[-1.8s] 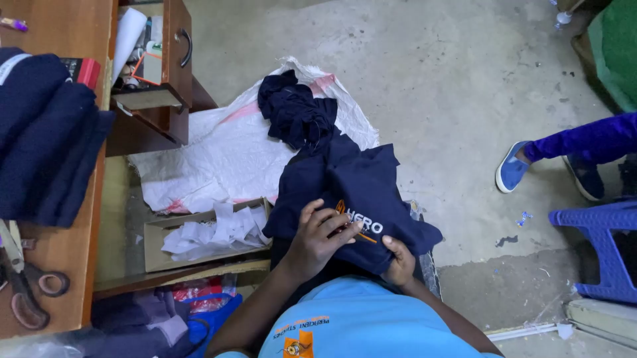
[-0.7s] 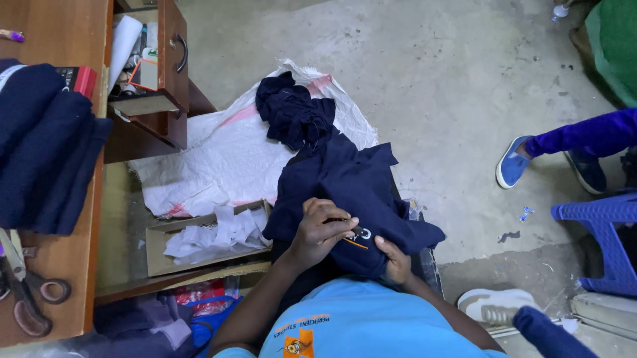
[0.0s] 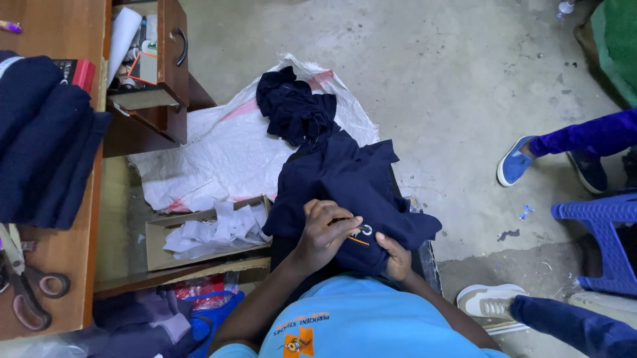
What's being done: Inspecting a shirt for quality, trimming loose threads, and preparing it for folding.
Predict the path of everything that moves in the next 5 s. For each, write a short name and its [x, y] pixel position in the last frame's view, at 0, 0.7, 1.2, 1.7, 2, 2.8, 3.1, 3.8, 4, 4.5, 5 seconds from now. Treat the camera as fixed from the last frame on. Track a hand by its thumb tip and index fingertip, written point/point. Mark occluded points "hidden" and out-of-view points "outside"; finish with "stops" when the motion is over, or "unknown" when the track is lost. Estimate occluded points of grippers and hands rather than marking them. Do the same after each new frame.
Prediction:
navy shirt with Hero Energy logo: [348, 202] [351, 198] [351, 201] [347, 204] [347, 203] [339, 174] [343, 164] [342, 222] [342, 222] hidden hidden
navy shirt with Hero Energy logo: hidden hidden hidden hidden hidden [317, 139] [317, 144] [321, 143] [339, 138] [363, 186] [333, 193]
small thread snips: [343, 221] hidden hidden hidden hidden hidden hidden [341, 181] [249, 195] [315, 203] [266, 238]
left hand: [360, 229]/[363, 219] [361, 290]/[384, 280] [322, 197]/[328, 183] [292, 197]/[297, 200] [297, 206]/[301, 207] [303, 146]/[309, 144] [322, 156]/[325, 156] [370, 192]/[375, 195] [282, 193]/[287, 188] [338, 221]/[323, 179] [277, 217]/[277, 197]
right hand: [389, 234]/[376, 233] [396, 228]/[375, 215] [407, 228]/[384, 214] [391, 232]/[387, 206] [380, 225]/[408, 241] [308, 175]/[306, 178] [310, 163]/[316, 170] [329, 131]/[322, 129] [326, 154]/[320, 150] [308, 285]/[309, 266] [370, 229]/[377, 195]

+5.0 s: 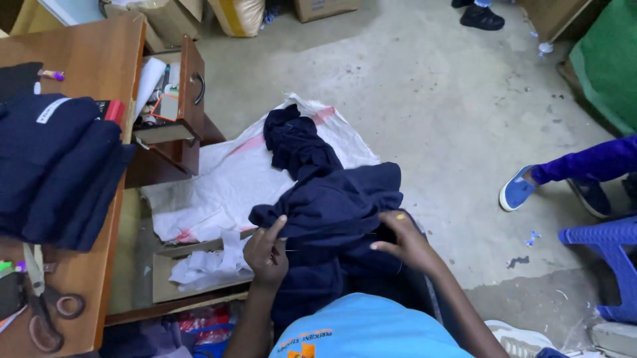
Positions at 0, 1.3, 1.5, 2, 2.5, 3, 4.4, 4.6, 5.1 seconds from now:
navy shirt with Hero Energy logo: [333, 214] [354, 219] [290, 222] [333, 198] [340, 226] [344, 232] [341, 232] stops
small thread snips: [273, 254] hidden hidden hidden hidden hidden [336, 258] stops
left hand: [283, 234]/[283, 217] [305, 249]/[302, 239] [132, 181]/[122, 179] [351, 190]/[361, 190] [276, 221]/[284, 205] [300, 235]/[292, 206] [340, 260]/[338, 239] stops
right hand: [370, 249]/[375, 217] [423, 174]/[396, 183] [379, 227]/[374, 198] [392, 199]/[370, 206] [387, 216]/[374, 216] [385, 245]/[375, 250] [388, 240]/[380, 240] stops

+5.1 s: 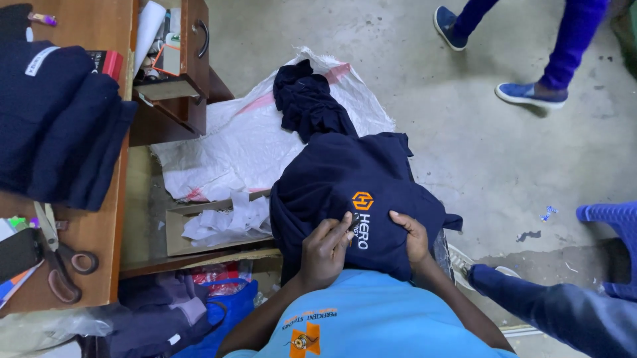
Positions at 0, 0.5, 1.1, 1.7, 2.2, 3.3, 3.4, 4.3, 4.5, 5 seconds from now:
left hand: [349, 232]/[350, 213] [348, 244]/[352, 224] [351, 248]/[356, 230] [355, 242]/[357, 218] [360, 238]/[364, 214] [360, 227]/[348, 197] [360, 221]/[356, 197] [343, 211]/[352, 208] [325, 194]/[324, 175] [357, 226]/[349, 199]
right hand: [404, 213]/[396, 213] [402, 199]/[395, 197] [401, 196]/[399, 190] [397, 204]/[381, 200] [632, 157]/outside [400, 211]/[415, 223] [397, 203]/[384, 196] [380, 197]/[378, 188] [381, 201]/[379, 191] [370, 225]/[361, 203]

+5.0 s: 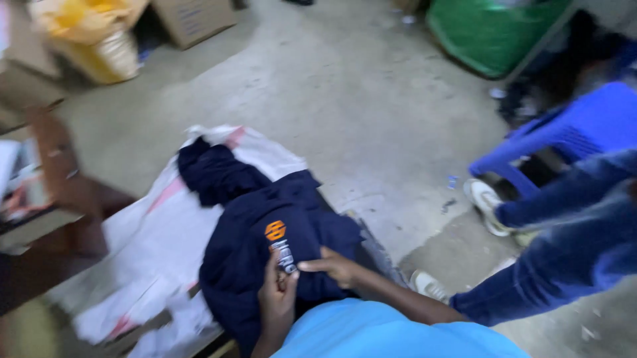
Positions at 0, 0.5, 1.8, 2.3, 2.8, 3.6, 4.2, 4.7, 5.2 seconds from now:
small thread snips: [282, 277] [284, 287] [296, 277] [292, 275] [287, 273] [293, 278] [293, 280] [294, 274] [294, 273]
left hand: [293, 274]/[276, 252] [299, 285]/[291, 259] [305, 278]/[297, 264] [304, 279]/[299, 264] [293, 273]/[285, 260] [299, 279]/[292, 264] [301, 279]/[298, 263] stops
right hand: [301, 268]/[288, 251] [308, 247]/[295, 243] [314, 239]/[306, 236] [313, 239]/[306, 235] [320, 240]/[313, 233] [316, 245]/[311, 234] [314, 250]/[309, 237] stops

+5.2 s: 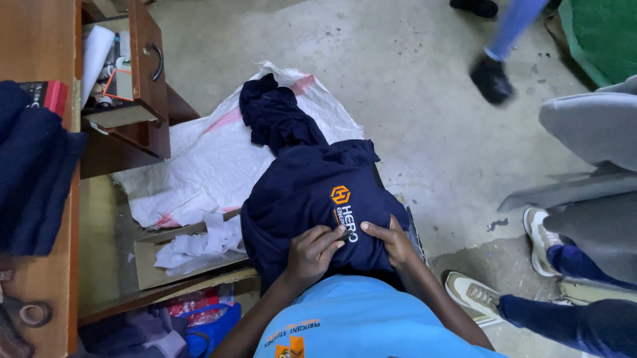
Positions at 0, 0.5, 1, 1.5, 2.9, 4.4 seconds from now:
navy shirt with Hero Energy logo: [318, 207] [322, 210] [321, 211] [319, 211] [321, 208] [323, 150]
left hand: [343, 241]/[345, 229] [342, 234]/[342, 219] [341, 233]/[342, 220] [340, 229]/[344, 220] [329, 225]/[333, 210] [287, 130]/[290, 133]
right hand: [362, 224]/[358, 207] [363, 231]/[367, 208] [366, 234]/[367, 207] [363, 234]/[366, 212] [377, 239]/[359, 220] [316, 177]/[314, 179]

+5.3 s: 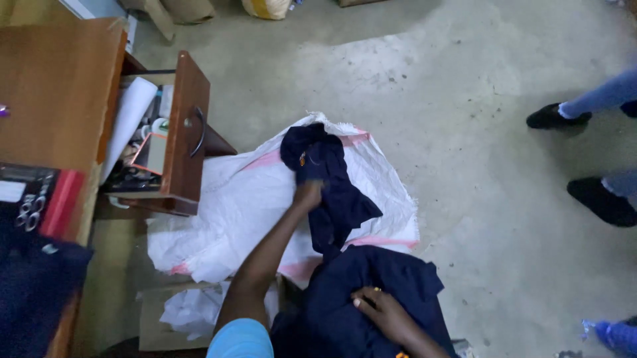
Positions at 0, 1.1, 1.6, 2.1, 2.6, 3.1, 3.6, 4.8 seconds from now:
navy shirt with Hero Energy logo: [373, 298] outside stops
navy shirt with Hero Energy logo: [333, 199] [308, 302] [345, 343] [338, 355] [342, 351] [349, 352] [351, 356] outside
left hand: [320, 186]/[325, 187] outside/[368, 349] outside outside outside outside/[383, 353] outside outside/[390, 352]
right hand: [354, 300]/[349, 300] [343, 330]/[343, 303] outside/[381, 339] outside/[406, 343] [405, 355]/outside outside outside outside

